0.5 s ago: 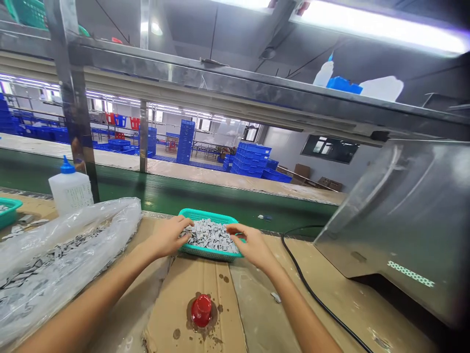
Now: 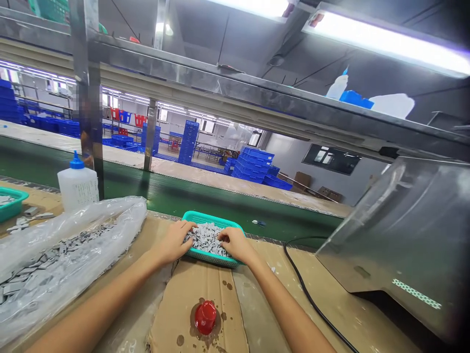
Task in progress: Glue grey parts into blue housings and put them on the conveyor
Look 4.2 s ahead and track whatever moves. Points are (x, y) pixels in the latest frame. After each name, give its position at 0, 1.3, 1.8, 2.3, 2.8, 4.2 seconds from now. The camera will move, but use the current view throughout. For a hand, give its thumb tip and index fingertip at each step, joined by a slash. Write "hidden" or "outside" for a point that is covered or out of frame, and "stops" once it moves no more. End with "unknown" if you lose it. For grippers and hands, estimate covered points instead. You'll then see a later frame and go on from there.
blue housing with grey tip: (258, 223) (258, 223) (258, 223) (258, 223) (258, 223) (191, 195)
small grey part: hidden (230, 268) (209, 307) (209, 308) (209, 306) (220, 298)
left hand: (190, 238)/(198, 230) (219, 243)/(217, 241) (186, 231)/(192, 227) (185, 230)/(192, 227) (184, 230)/(192, 228) (193, 195)/(193, 193)
right hand: (214, 235)/(217, 239) (237, 275)/(232, 276) (219, 305)/(212, 312) (217, 308)/(209, 316) (220, 307)/(210, 315) (234, 302)/(222, 308)

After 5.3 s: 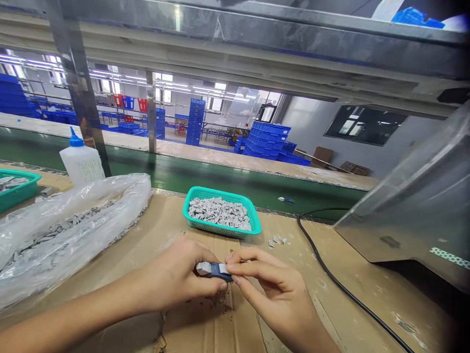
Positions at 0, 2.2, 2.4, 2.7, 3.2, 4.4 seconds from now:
torn cardboard sheet: (209, 319) (206, 297) (205, 300) (211, 301) (218, 288) (218, 286)
red cap: hidden (208, 288) (207, 290) (215, 288) (221, 274) (224, 270)
blue housing with grey tip: (214, 271) (165, 167) (165, 167) (165, 167) hidden hidden
left hand: (225, 284)/(216, 292) (185, 237)/(184, 238) (171, 245)/(170, 247) (151, 309)/(161, 267) (156, 328)/(158, 314) (160, 214)/(165, 197)

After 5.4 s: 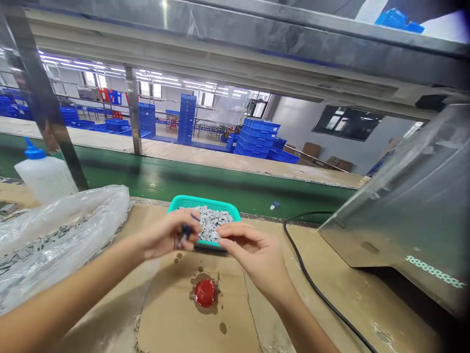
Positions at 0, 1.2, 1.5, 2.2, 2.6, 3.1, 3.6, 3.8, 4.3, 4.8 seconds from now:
blue housing with grey tip: (185, 233) (188, 247) (190, 249) (194, 253) (198, 257) (212, 283) (211, 280) (209, 277) (190, 226) hidden
small grey part: (217, 235) (208, 284) (208, 285) (208, 285) (215, 280) (222, 275) (215, 278) (214, 275) hidden hidden
left hand: (200, 216)/(198, 216) (195, 251)/(198, 236) (196, 252)/(201, 240) (197, 259)/(200, 242) (199, 264)/(205, 240) (209, 290)/(207, 273) (209, 289)/(219, 281) (214, 288)/(217, 261) (187, 216)/(195, 217) (169, 171)/(166, 167)
right hand: (220, 238)/(219, 236) (219, 285)/(207, 288) (221, 288)/(207, 289) (221, 288)/(207, 291) (229, 282)/(217, 285) (232, 279)/(223, 279) (225, 291)/(214, 282) (221, 290)/(213, 283) (208, 236)/(212, 214) (222, 218)/(215, 218)

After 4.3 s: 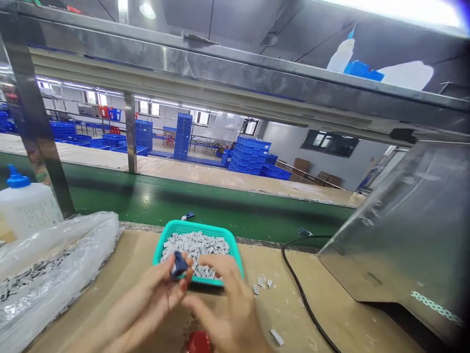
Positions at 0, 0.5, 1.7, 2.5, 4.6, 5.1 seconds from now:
white glue bottle with blue nozzle: (28, 209) (28, 209) outside outside (15, 209) (15, 209)
blue housing with grey tip: (178, 266) hidden (127, 218) (127, 218) hidden hidden
blue housing with grey tip: (188, 216) (188, 216) (188, 216) (188, 216) hidden (186, 241)
small grey part: hidden hidden (258, 302) (274, 314) hidden (205, 326)
left hand: (176, 256)/(185, 255) (160, 195)/(158, 190) outside/(140, 315) outside/(157, 323) (119, 192)/(116, 190) (184, 271)/(194, 254)
right hand: (198, 282)/(202, 257) (215, 247)/(208, 247) (258, 304)/(248, 289) (276, 316)/(262, 300) unknown

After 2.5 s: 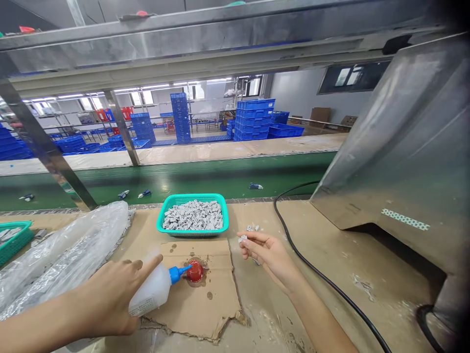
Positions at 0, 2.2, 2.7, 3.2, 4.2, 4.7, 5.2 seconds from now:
white glue bottle with blue nozzle: (152, 289) (56, 206) stops
blue housing with grey tip: (144, 194) hidden (165, 209) (166, 233) (165, 239) (164, 252) (159, 259)
small grey part: (243, 239) hidden (196, 255) (192, 263) (190, 255) (187, 246) (160, 255)
left hand: (129, 311)/(162, 256) (125, 182)/(123, 181) (173, 222)/(181, 212) (168, 232)/(174, 223) (168, 234)/(174, 232) (168, 236)/(175, 243) (166, 239)/(165, 253)

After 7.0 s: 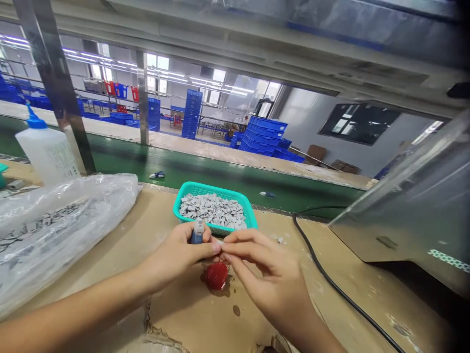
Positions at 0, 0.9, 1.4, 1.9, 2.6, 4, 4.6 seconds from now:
blue housing with grey tip: (198, 233) (199, 231) (205, 231) (202, 236) (213, 256) (219, 243) (177, 184)
small grey part: (221, 246) (225, 264) (229, 262) (224, 262) (228, 261) (222, 246) hidden
left hand: (223, 241)/(207, 239) (203, 241)/(207, 228) (208, 237)/(200, 229) (207, 246)/(207, 231) (220, 271)/(222, 257) (215, 257)/(221, 223) (180, 192)/(181, 184)
right hand: (231, 249)/(219, 246) (235, 267)/(229, 268) (238, 264)/(230, 266) (237, 263)/(230, 265) (238, 266)/(230, 262) (228, 255)/(227, 243) (240, 223)/(229, 216)

